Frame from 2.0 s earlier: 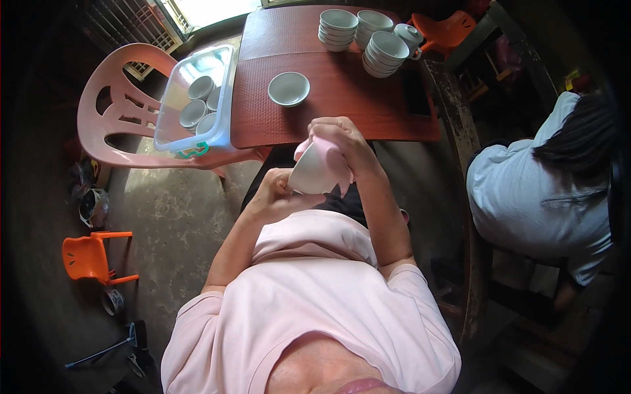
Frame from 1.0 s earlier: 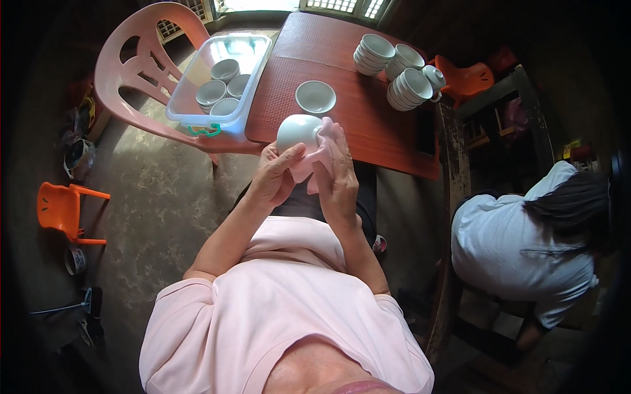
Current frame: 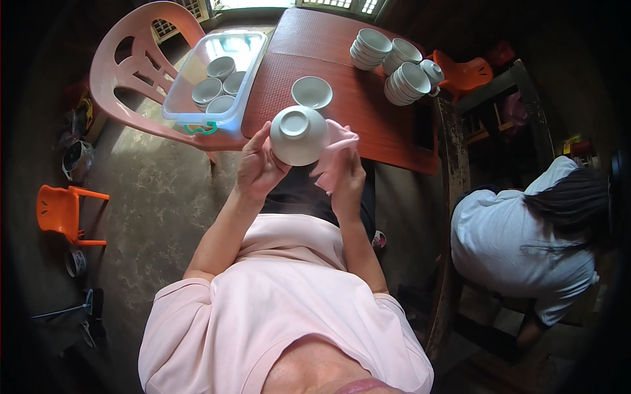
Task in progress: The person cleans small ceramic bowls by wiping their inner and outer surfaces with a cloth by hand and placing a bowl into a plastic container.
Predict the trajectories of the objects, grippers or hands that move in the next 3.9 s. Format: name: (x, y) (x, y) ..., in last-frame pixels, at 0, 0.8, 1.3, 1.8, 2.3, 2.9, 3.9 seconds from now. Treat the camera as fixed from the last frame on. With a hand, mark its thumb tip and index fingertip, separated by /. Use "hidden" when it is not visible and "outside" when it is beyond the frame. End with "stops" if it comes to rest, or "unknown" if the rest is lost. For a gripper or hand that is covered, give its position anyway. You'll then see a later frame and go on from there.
small white ceramic bowl: (298, 135) (292, 156) (284, 148) (274, 147) hidden hidden (348, 159)
pink cloth: (335, 155) (277, 192) (258, 186) (299, 135) (285, 146) (311, 146) (379, 156)
left hand: (267, 125)/(291, 119) (286, 133)/(310, 143) (265, 122)/(290, 130) (255, 125)/(278, 114) (251, 137)/(263, 119) (293, 150)/(295, 121) outside
right hand: (343, 149)/(330, 132) (273, 219)/(275, 172) (265, 204)/(265, 165) (310, 131)/(281, 131) (292, 152)/(274, 155) (327, 142)/(311, 138) (383, 172)/(372, 156)

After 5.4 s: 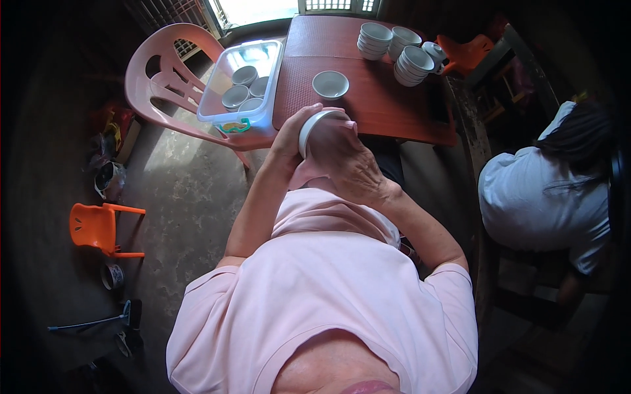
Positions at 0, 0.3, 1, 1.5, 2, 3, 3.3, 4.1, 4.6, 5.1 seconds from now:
small white ceramic bowl: (317, 133) (328, 127) (321, 101) (312, 123) (312, 128) (325, 110) (320, 122) (318, 122) (320, 115) (328, 123)
pink cloth: (325, 148) (318, 161) (314, 137) (298, 160) (323, 145) (317, 146) (300, 158) (294, 163) (303, 148) (331, 116)
left hand: (315, 104)/(338, 110) (318, 108)/(335, 107) (287, 108)/(315, 81) (291, 98)/(319, 95) (305, 99)/(321, 105) (281, 88)/(333, 97) (294, 100)/(320, 101) (295, 98)/(323, 96) (287, 91)/(331, 99) (317, 117)/(316, 95)
right hand: (312, 181)/(309, 142) (324, 163)/(318, 144) (326, 141)/(321, 126) (305, 165)/(301, 141) (314, 165)/(305, 144) (323, 147)/(327, 136) (311, 164)/(306, 145) (305, 156)/(305, 137) (317, 147)/(316, 130) (350, 112)/(331, 119)

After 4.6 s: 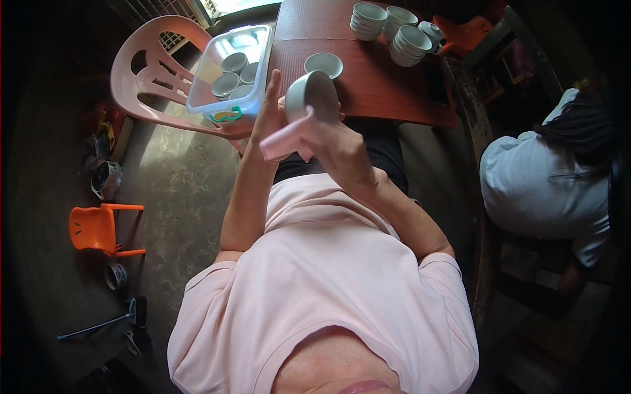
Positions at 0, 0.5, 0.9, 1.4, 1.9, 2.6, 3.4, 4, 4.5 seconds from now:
small white ceramic bowl: (311, 99) (320, 108) (327, 114) (341, 105) (363, 124) (360, 135) (360, 112) (310, 86) hidden
pink cloth: (294, 136) (323, 100) (350, 101) (388, 80) (358, 92) (360, 105) (380, 137) (391, 128) hidden
left hand: (274, 77)/(322, 83) (308, 102)/(307, 79) (343, 127)/(332, 85) (328, 119)/(343, 103) (359, 148)/(364, 137) (357, 152)/(369, 138) (359, 140)/(364, 128) (324, 105)/(319, 95) (246, 72)/(251, 67)
right hand: (309, 134)/(307, 116) (343, 95)/(323, 103) (359, 96)/(342, 103) (394, 89)/(378, 79) (363, 86)/(343, 91) (363, 96)/(352, 107) (379, 97)/(363, 99) (400, 108)/(383, 99) (402, 125)/(395, 127)

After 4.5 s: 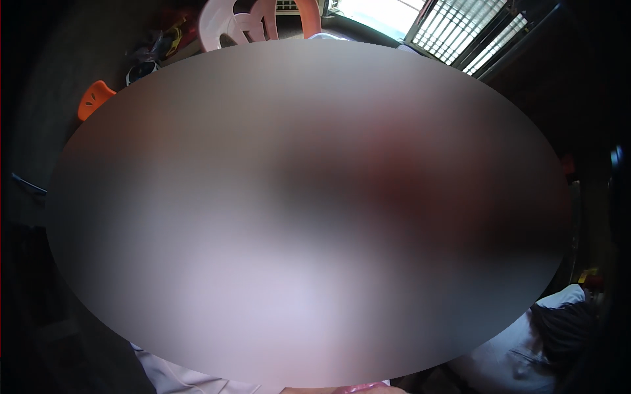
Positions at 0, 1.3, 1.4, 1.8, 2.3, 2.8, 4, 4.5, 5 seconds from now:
small white ceramic bowl: (400, 138) (400, 138) (400, 138) (405, 149) hidden hidden (386, 184) (380, 187) (385, 190)
pink cloth: hidden (427, 214) (428, 215) (447, 213) (389, 187) (374, 185) (407, 195) (406, 187) (402, 208)
left hand: (328, 88)/(336, 86) (381, 109)/(387, 99) (387, 129)/(394, 117) (395, 165)/(395, 161) (385, 207)/(382, 203) (372, 197)/(377, 194) (367, 168)/(384, 170) (366, 184)/(378, 177) (367, 180)/(382, 173)
right hand: (428, 236)/(422, 236) (457, 223)/(438, 210) (457, 222)/(442, 204) (461, 231)/(456, 205) (395, 182)/(395, 188) (395, 178)/(392, 180) (398, 187)/(408, 179) (398, 183)/(399, 175) (414, 190)/(404, 182)

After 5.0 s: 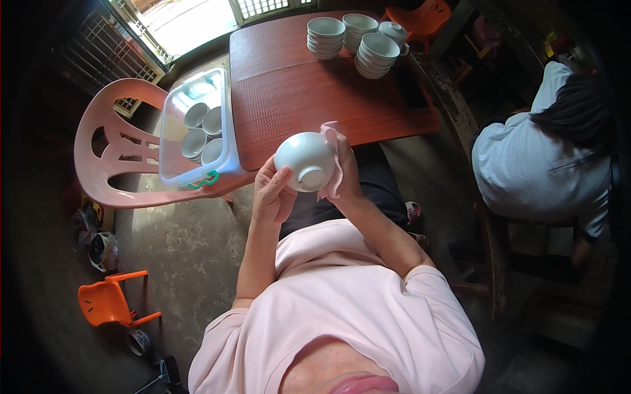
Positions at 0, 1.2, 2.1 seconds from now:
small white ceramic bowl: (305, 162) (287, 166) (288, 163)
pink cloth: (333, 158) (294, 146) (317, 155)
left hand: (285, 168)/(293, 149) (279, 167)/(285, 149) (272, 180)/(286, 154)
right hand: (326, 135)/(314, 137) (295, 146)/(290, 134) (312, 148)/(303, 136)

